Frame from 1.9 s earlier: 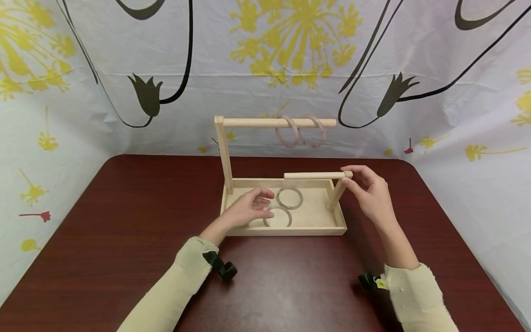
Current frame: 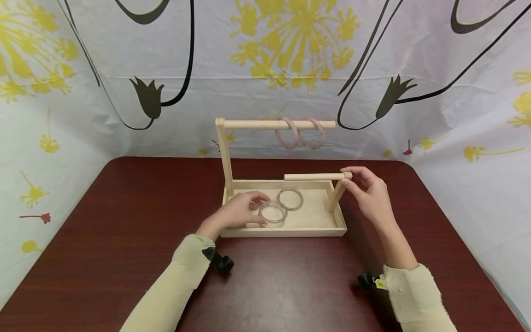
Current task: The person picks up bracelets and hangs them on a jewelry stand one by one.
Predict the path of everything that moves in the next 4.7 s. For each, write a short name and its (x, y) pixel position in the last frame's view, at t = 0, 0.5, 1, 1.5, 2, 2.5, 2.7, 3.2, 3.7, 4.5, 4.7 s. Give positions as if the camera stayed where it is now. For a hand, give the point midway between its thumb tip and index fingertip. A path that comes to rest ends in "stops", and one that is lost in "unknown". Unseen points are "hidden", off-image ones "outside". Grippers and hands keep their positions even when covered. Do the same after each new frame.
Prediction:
translucent gray-pink bangle: (273, 213) (272, 199) (270, 190) (273, 184) (274, 180) (279, 178) (282, 178) (289, 178) (300, 180) (304, 182) (309, 183)
left hand: (274, 211) (271, 200) (269, 192) (270, 186) (272, 184) (277, 181) (279, 180) (286, 181) (297, 182) (302, 187) (302, 188)

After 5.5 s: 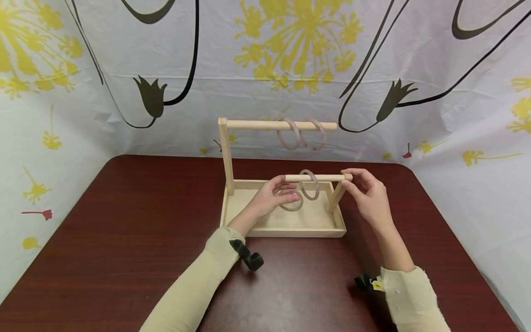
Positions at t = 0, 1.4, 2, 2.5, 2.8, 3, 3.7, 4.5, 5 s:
translucent gray-pink bangle: (290, 200) (290, 200) (290, 200) (291, 200) (287, 202) (283, 201) (276, 192) (272, 179) (275, 178)
left hand: (295, 185) (291, 190) (292, 198) (294, 198) (291, 200) (287, 200) (280, 194) (272, 184) (274, 182)

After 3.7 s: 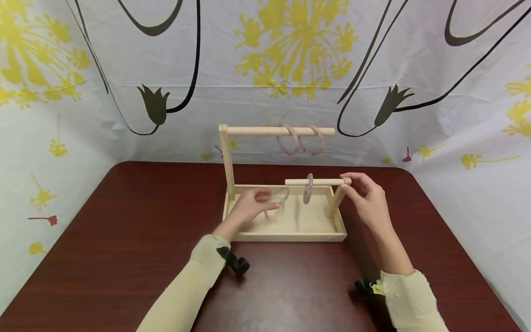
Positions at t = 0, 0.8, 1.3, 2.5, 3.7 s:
translucent gray-pink bangle: (276, 196) (272, 183) (275, 182) (293, 186) (295, 189)
left hand: (280, 198) (272, 188) (274, 186) (292, 188) (286, 189)

